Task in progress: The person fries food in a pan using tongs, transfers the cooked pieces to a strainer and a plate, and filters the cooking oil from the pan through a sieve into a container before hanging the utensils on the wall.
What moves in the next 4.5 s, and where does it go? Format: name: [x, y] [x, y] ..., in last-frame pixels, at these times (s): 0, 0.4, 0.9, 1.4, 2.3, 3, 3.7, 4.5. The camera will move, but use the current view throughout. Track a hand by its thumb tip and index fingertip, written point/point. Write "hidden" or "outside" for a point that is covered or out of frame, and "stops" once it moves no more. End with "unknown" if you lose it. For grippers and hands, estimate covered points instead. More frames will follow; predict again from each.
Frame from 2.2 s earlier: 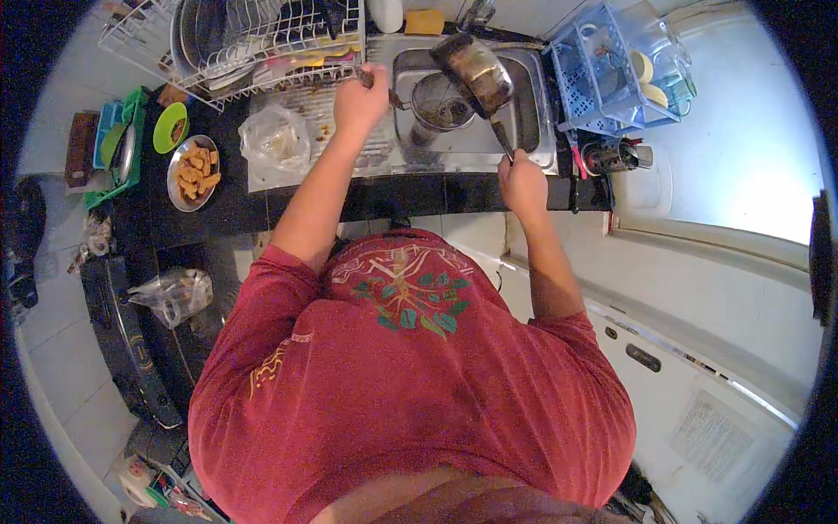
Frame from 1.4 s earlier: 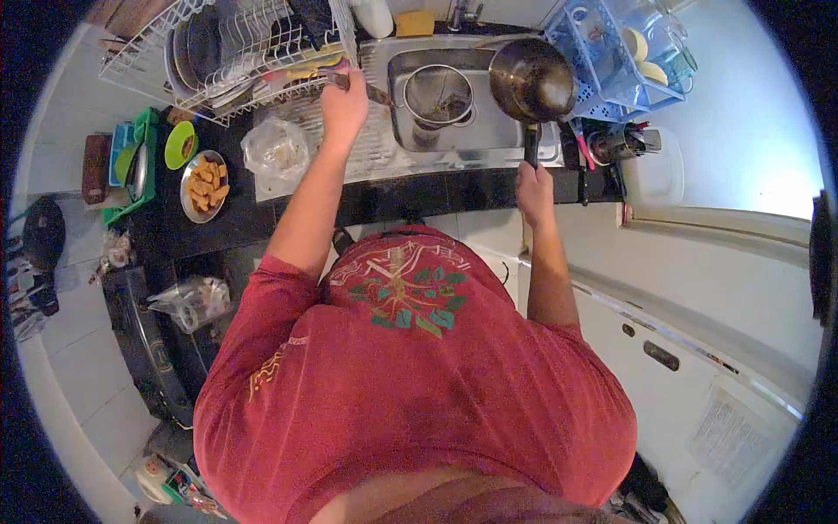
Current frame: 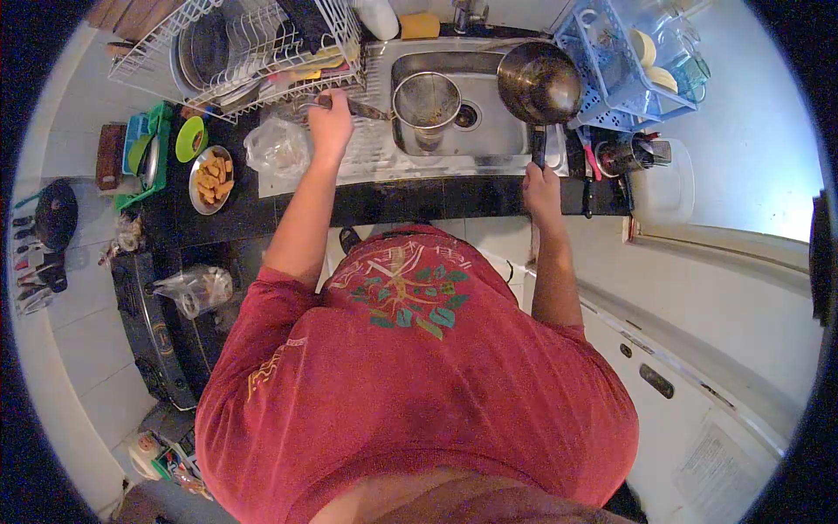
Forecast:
small metal saucepan with black handle: [538, 85] [540, 86] [524, 96] [498, 110] [510, 116] [511, 119] [493, 112] [315, 150]
wire mesh strainer with wooden handle: [426, 101] [426, 99] [428, 89] [476, 73] [499, 92] [503, 92] [478, 79] [234, 164]
left hand: [337, 92]/[345, 103] [336, 93]/[346, 100] [330, 91]/[341, 97] [353, 72]/[358, 79] [402, 101]/[398, 100] [402, 92]/[401, 88] [358, 60]/[361, 59] [173, 213]/[176, 208]
right hand: [530, 165]/[528, 178] [531, 164]/[530, 175] [524, 171]/[522, 182] [507, 172]/[506, 183] [516, 174]/[515, 183] [513, 175]/[511, 184] [514, 178]/[514, 190] [374, 201]/[380, 215]

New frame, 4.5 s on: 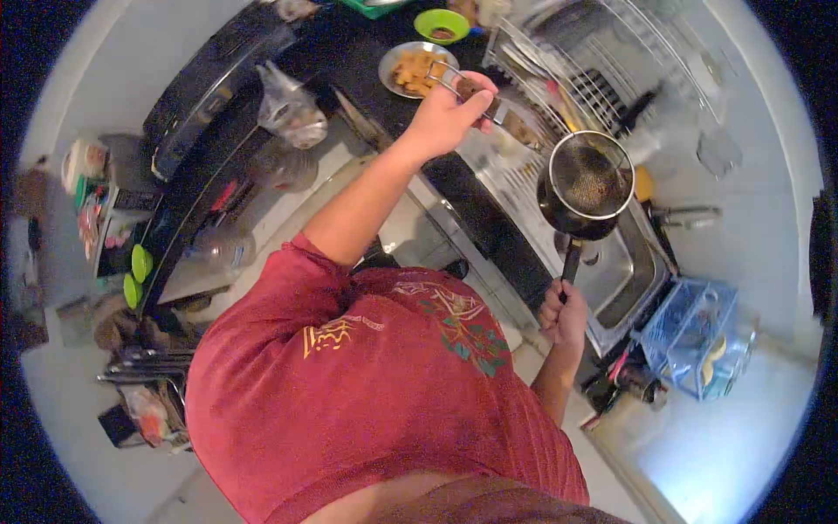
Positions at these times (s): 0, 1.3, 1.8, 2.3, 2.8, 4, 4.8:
small metal saucepan with black handle: [576, 207] [218, 32] [215, 20] [223, 19] stops
wire mesh strainer with wooden handle: [589, 174] [181, 23] outside outside outside [217, 10] [221, 12]
left hand: [488, 95]/[490, 94] [117, 60]/[123, 58] [142, 6]/[144, 15] outside outside outside outside
right hand: [566, 279]/[559, 291] [243, 39]/[240, 46] [237, 15]/[235, 21] [245, 12]/[245, 19] [255, 9]/[254, 17] [303, 25]/[307, 31] [260, 8]/[269, 9]

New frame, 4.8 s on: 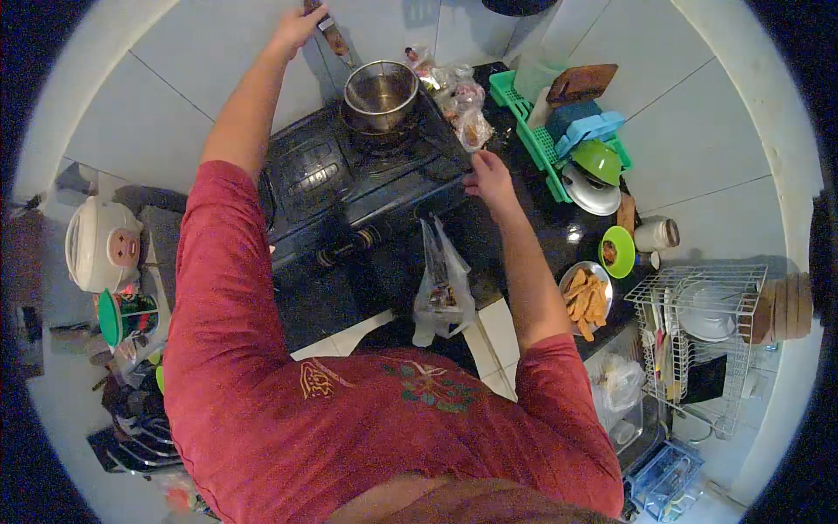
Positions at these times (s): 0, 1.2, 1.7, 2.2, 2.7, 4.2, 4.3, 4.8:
wire mesh strainer with wooden handle: [380, 89] [369, 94] [356, 105] [358, 104] [360, 105] [379, 99] [383, 97] [388, 94]
left hand: [325, 9]/[318, 20] [261, 112]/[263, 119] [290, 194]/[289, 181] [312, 190]/[302, 179] [314, 195]/[310, 186] [473, 153]/[470, 132] stops
right hand: [474, 157]/[475, 154] [461, 159]/[457, 149] [456, 155]/[456, 148] [458, 155]/[457, 148] [458, 159]/[460, 151] [457, 163]/[450, 160] stops

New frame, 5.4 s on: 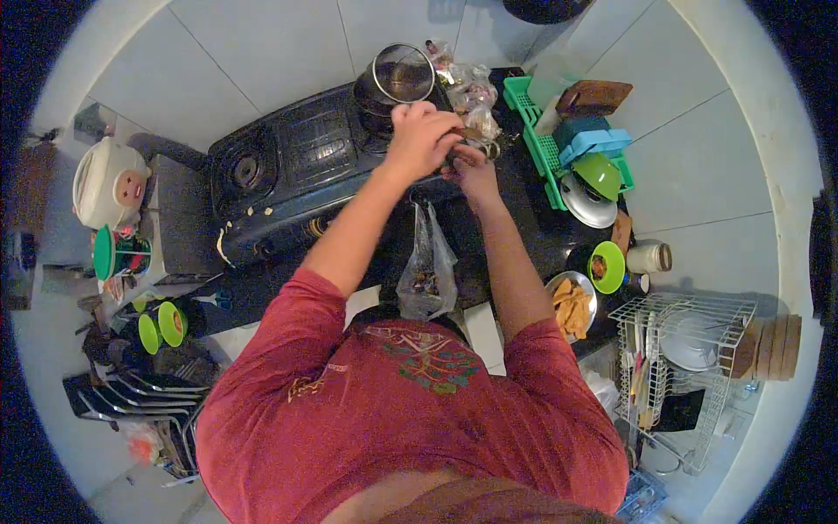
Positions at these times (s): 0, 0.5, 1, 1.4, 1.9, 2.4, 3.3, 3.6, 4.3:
wire mesh strainer with wooden handle: [403, 75] [400, 81] [396, 84] [395, 76] [379, 78] [352, 57] [284, 66] [317, 55] outside
left hand: [454, 139]/[458, 125] [446, 165]/[460, 149] [437, 177]/[454, 161] [425, 150]/[438, 136] [368, 102]/[360, 93] [314, 67]/[303, 57] outside outside unknown
right hand: [456, 156]/[452, 148] [460, 155]/[456, 150] [458, 158]/[456, 150] [457, 153]/[454, 144] [445, 142]/[442, 155] [441, 146]/[441, 157] outside outside [518, 110]/[521, 108]

